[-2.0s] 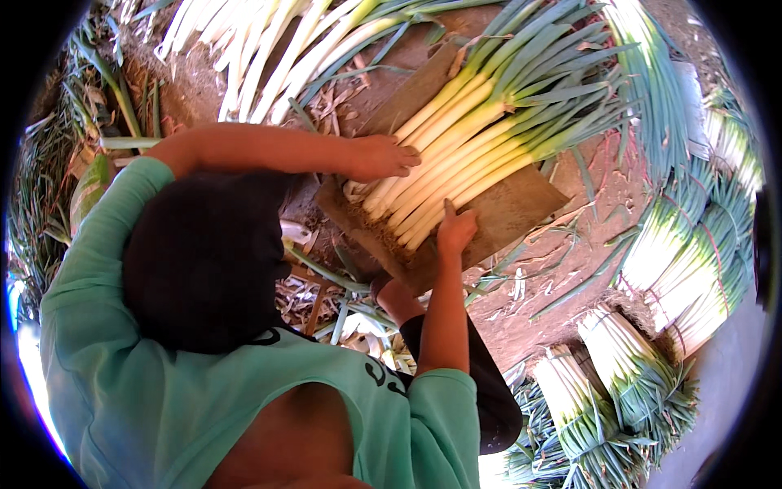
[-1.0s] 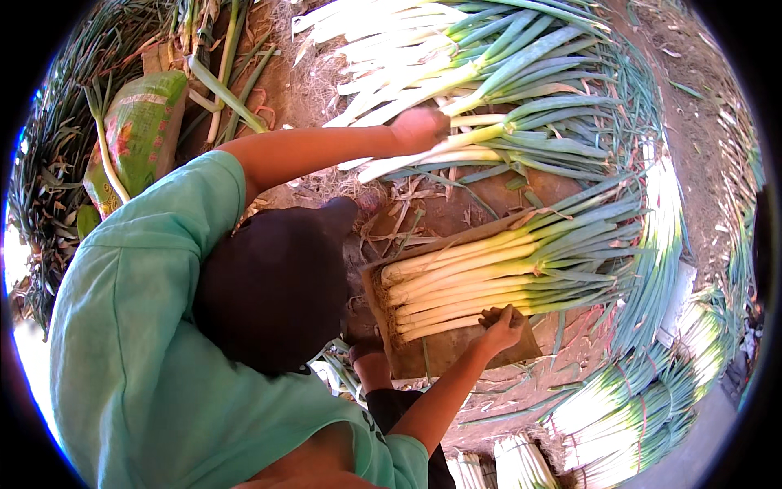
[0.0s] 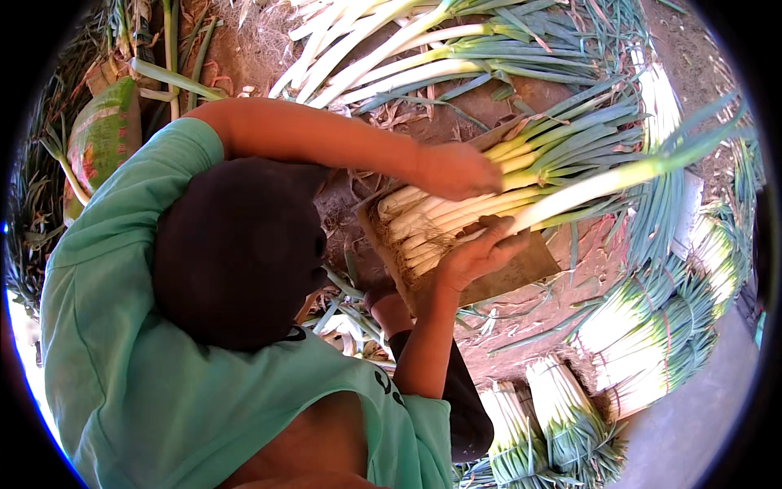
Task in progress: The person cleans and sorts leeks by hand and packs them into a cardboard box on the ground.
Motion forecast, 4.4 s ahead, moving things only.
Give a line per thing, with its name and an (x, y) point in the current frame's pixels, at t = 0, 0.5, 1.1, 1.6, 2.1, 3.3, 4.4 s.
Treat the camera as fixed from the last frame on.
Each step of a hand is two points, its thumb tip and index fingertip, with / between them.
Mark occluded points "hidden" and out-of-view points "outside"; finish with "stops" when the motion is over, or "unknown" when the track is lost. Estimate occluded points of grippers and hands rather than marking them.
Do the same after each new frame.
thick leek: (586, 189) (496, 192) (492, 189) (500, 183) (492, 183) stops
pair of thin leeks: (409, 73) (409, 73) (409, 73) (409, 73) (409, 73) (467, 96) (631, 208)
left hand: (483, 200)/(493, 191) (407, 198)/(421, 199) (411, 200)/(423, 201) (408, 227)/(422, 234) (406, 229)/(426, 235) (401, 233)/(414, 231) (394, 223)/(397, 220)
right hand: (507, 217)/(519, 216) (437, 213)/(454, 220) (461, 211)/(467, 216) (523, 188)/(531, 204) (532, 184)/(548, 195) (439, 92)/(450, 94) (636, 202)/(621, 194)

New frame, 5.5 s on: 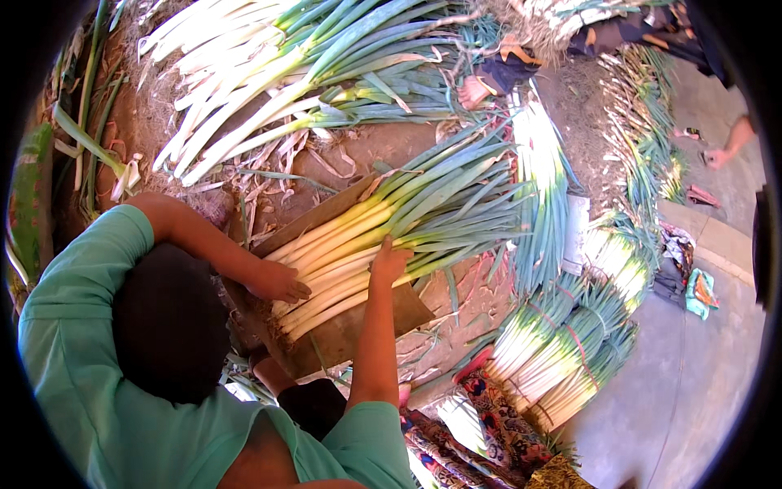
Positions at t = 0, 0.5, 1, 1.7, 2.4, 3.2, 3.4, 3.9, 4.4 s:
pair of thin leeks: (367, 264) (359, 260) (362, 279) hidden hidden hidden hidden hidden hidden
long leek: (250, 93) (250, 93) (250, 93) (250, 93) (278, 78) (275, 84) (234, 52) (233, 66) (242, 77)
long leek: (263, 119) (263, 119) (263, 119) (263, 119) (263, 119) (275, 92) (227, 61) (231, 53) (237, 68)
left hand: (283, 298)/(299, 300) (282, 288)/(295, 292) (248, 200)/(261, 195) (221, 189)/(229, 182) (269, 126)/(266, 90) (241, 121)/(257, 105) (203, 95)/(230, 76) (244, 75)/(255, 69) (248, 101)/(269, 97)
right hand: (386, 237)/(410, 252) (380, 232)/(408, 249) (336, 263)/(373, 270) (343, 260)/(382, 263) (345, 263)/(382, 268) (347, 267)/(381, 271) (345, 260)/(379, 264) (340, 264)/(367, 271) (326, 124)/(329, 129)

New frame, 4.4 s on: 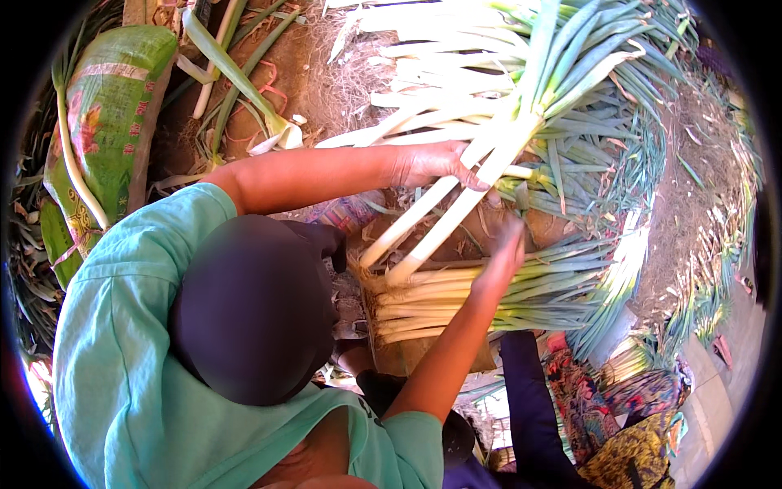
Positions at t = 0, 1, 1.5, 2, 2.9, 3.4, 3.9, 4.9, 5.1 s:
long leek: (483, 147) (472, 181) (438, 66) outside (274, 2) (281, 22) (366, 87) (435, 157) (439, 151)
long leek: (501, 163) (439, 195) (439, 195) (439, 195) (439, 195) (439, 195) (486, 235) (462, 338) (445, 351)
peeled leek leaf: hidden (505, 192) (550, 321) (551, 403) hidden hidden hidden hidden hidden
left hand: (488, 192)/(498, 186) (518, 128)/(518, 137) outside unknown
right hand: (520, 225)/(511, 216) (493, 214)/(481, 195) (530, 323)/(525, 325) (556, 392)/(559, 384) (324, 110)/(331, 102) (428, 215)/(426, 214) (472, 190)/(470, 183) (496, 205)/(470, 179) (490, 207)/(465, 187)

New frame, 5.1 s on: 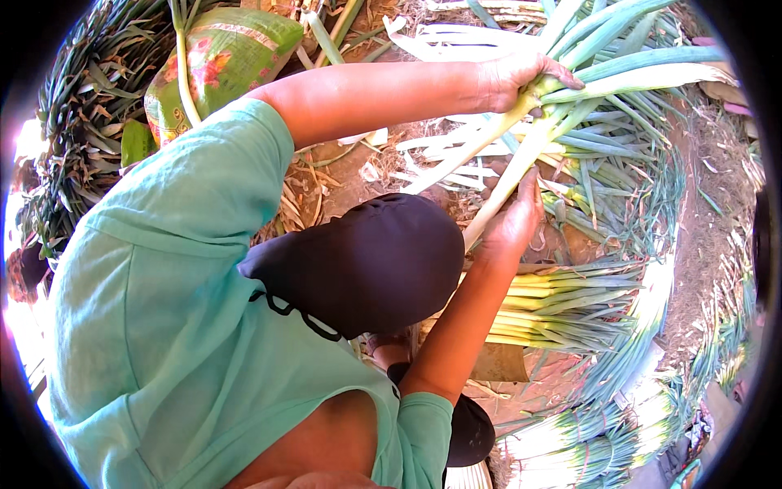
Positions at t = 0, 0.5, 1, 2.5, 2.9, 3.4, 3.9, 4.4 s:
long leek: (501, 125) (493, 113) (471, 65) outside outside outside (661, 351) (506, 319)
long leek: (525, 156) (515, 140) (511, 91) outside outside outside (663, 381) (506, 336)
peeled leek leaf: hidden (543, 168) (566, 187) hidden hidden hidden hidden hidden
left hand: (575, 85)/(579, 89) (559, 50)/(570, 61) outside unknown
right hand: (534, 170)/(516, 160) (531, 153)/(536, 153) (594, 207)/(605, 197) (410, 117)/(433, 91) (380, 117)/(432, 72) (417, 201)/(462, 170) (612, 367)/(618, 370) (469, 321)/(479, 322)

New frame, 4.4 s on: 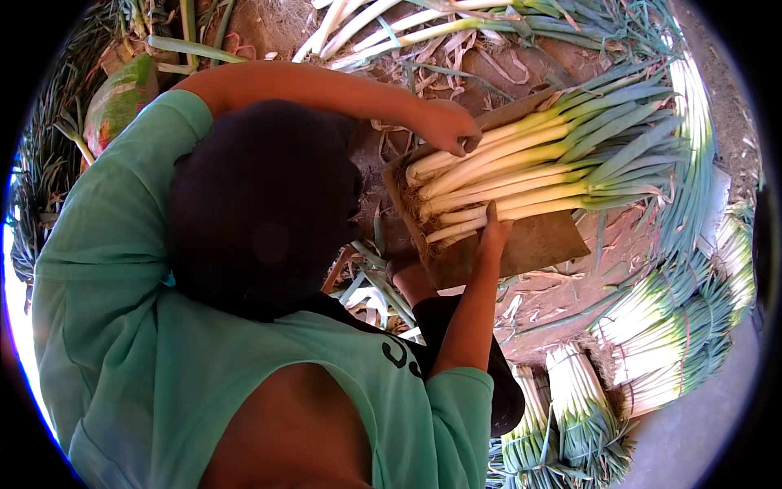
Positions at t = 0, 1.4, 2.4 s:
left hand: (463, 156)/(464, 147) (448, 214)/(467, 220) (442, 37)/(447, 15)
right hand: (491, 205)/(506, 202) (568, 167)/(577, 195) (573, 173)/(576, 192)

